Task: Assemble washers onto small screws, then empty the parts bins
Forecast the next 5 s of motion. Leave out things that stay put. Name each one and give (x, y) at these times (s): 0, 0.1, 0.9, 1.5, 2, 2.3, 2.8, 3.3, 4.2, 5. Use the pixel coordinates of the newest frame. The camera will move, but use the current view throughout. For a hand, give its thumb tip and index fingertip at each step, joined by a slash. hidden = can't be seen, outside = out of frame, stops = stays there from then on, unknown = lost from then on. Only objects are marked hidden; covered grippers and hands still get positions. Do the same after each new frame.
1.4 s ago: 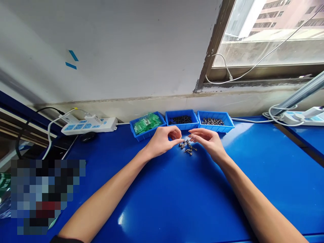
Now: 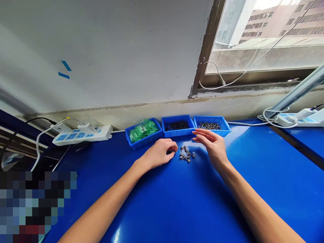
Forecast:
left hand: (173, 151)/(176, 154) (177, 150)/(178, 150) (179, 149)/(185, 148) (174, 149)/(177, 153) (175, 148)/(178, 150) (182, 147)/(177, 143) (179, 155)/(183, 154) (182, 156)/(183, 158) (176, 157)/(180, 157) (187, 150)/(181, 144)
right hand: (195, 133)/(194, 130) (192, 136)/(191, 134) (192, 137)/(191, 138) (202, 131)/(200, 126) (192, 136)/(189, 133) (182, 148)/(181, 145) (206, 127)/(202, 124) (204, 131)/(199, 129) (197, 134)/(193, 134) (185, 151)/(183, 148)

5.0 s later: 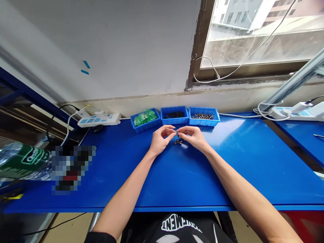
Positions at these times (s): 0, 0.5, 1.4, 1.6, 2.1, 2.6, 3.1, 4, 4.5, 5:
left hand: (177, 134)/(175, 129) (174, 132)/(177, 130) (173, 137)/(176, 139) (174, 136)/(176, 136) (179, 134)/(172, 129) (171, 136)/(173, 135) (175, 137)/(177, 135) (180, 132)/(173, 131) (176, 144)/(177, 143) (173, 138)/(175, 139)
right hand: (176, 134)/(175, 133) (182, 129)/(182, 127) (194, 122)/(192, 118) (188, 125)/(186, 123) (178, 138)/(177, 134) (181, 134)/(181, 131) (194, 122)/(195, 113) (179, 135)/(179, 132) (193, 125)/(191, 119) (190, 126)/(187, 121)

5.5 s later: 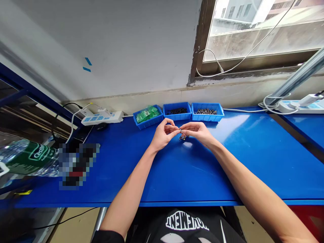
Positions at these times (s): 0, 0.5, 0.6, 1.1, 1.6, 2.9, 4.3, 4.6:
left hand: (184, 131)/(173, 127) (177, 136)/(188, 134) (179, 138)/(188, 135) (180, 134)/(186, 133) (177, 130)/(180, 128) (180, 138)/(180, 140) (181, 145)/(181, 148) (175, 136)/(177, 138)
right hand: (180, 132)/(180, 130) (189, 121)/(189, 117) (194, 118)/(195, 108) (194, 119)/(195, 111) (187, 123)/(186, 121) (189, 121)/(191, 118) (195, 116)/(199, 108) (189, 120)/(189, 119)

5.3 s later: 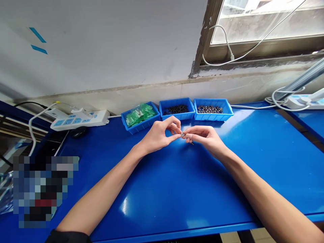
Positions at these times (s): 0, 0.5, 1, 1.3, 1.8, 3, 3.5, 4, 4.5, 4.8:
left hand: (183, 136)/(179, 130) (185, 148)/(197, 144) (178, 138)/(181, 141) (179, 134)/(182, 132) (182, 134)/(180, 130) (178, 132)/(181, 134) (181, 132)/(176, 128) (187, 137)/(180, 131) (175, 133)/(173, 135) (172, 136)/(170, 138)
right hand: (184, 136)/(182, 134) (207, 117)/(206, 107) (203, 121)/(203, 108) (193, 125)/(191, 123) (185, 138)/(183, 133) (196, 124)/(194, 118) (185, 136)/(183, 129) (188, 134)/(187, 136) (202, 119)/(199, 116) (183, 131)/(185, 137)

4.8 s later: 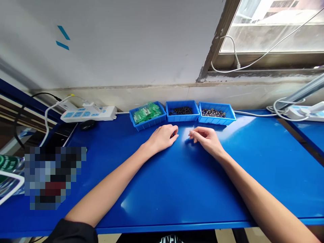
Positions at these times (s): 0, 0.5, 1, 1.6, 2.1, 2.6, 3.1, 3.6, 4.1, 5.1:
blue plastic bin (for black screws): (182, 111) (182, 111) (182, 111) (182, 111) (184, 117) (187, 119) (190, 117) (183, 111) (186, 122) (182, 108)
blue plastic bin (for silver screws): (217, 113) (217, 113) (217, 113) (217, 113) (217, 113) (217, 113) (217, 113) (217, 113) (215, 114) (184, 111)
pile of black screws: (182, 111) (182, 111) (182, 111) (182, 111) (184, 120) (186, 132) (187, 143) stops
left hand: (176, 136)/(174, 138) (173, 135)/(171, 138) (171, 134)/(172, 137) (168, 118)/(173, 119) (173, 127)/(173, 129) (182, 136)/(187, 130) (177, 134)/(190, 125) (171, 119)/(179, 120) (178, 131)/(184, 133) (190, 123)/(176, 99)
right hand: (188, 132)/(189, 138) (184, 135)/(182, 137) (184, 136)/(181, 137) (195, 121)/(193, 120) (196, 121)/(202, 119) (197, 128)/(201, 129) (199, 126)/(202, 128) (216, 116)/(221, 109) (213, 124)/(216, 121) (192, 133)/(198, 121)

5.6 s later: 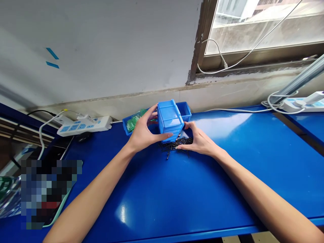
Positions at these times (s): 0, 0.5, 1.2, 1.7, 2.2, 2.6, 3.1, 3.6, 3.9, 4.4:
blue plastic bin (for green packets): (135, 125) (135, 125) (135, 125) (135, 125) (135, 125) (135, 124) (119, 127) (137, 127) (176, 121) (186, 124)
blue plastic bin (for silver screws): (170, 121) (181, 115) (217, 113) (208, 111) stops
bunch of green packets: (135, 122) (135, 122) (135, 122) (135, 122) (135, 122) (136, 120) (127, 121) (154, 125) hidden hidden
left hand: (173, 135)/(159, 104) (187, 125)/(175, 95) (180, 134)/(179, 120) (181, 134)/(181, 123) (152, 139)/(154, 139) (147, 141)/(152, 141) (141, 137)/(146, 125) (161, 140)/(145, 118) (181, 139)/(171, 106) (187, 138)/(186, 106)
right hand: (176, 148)/(185, 131) (177, 146)/(181, 123) (213, 120)/(209, 120) (207, 119)/(197, 116) (181, 125)/(174, 125) (153, 126)/(150, 126) (147, 130)/(148, 131) (169, 138)/(155, 129) (181, 135)/(184, 128) (205, 135)/(202, 141)

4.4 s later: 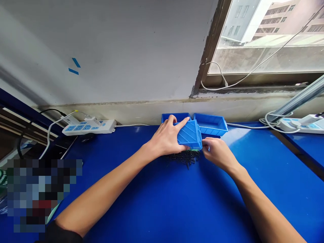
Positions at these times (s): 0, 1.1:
blue plastic bin (for green packets): (188, 135) (138, 118)
left hand: (188, 148)/(188, 117) (139, 127)/(103, 104)
right hand: (205, 146)/(201, 152) (155, 129)/(153, 129)

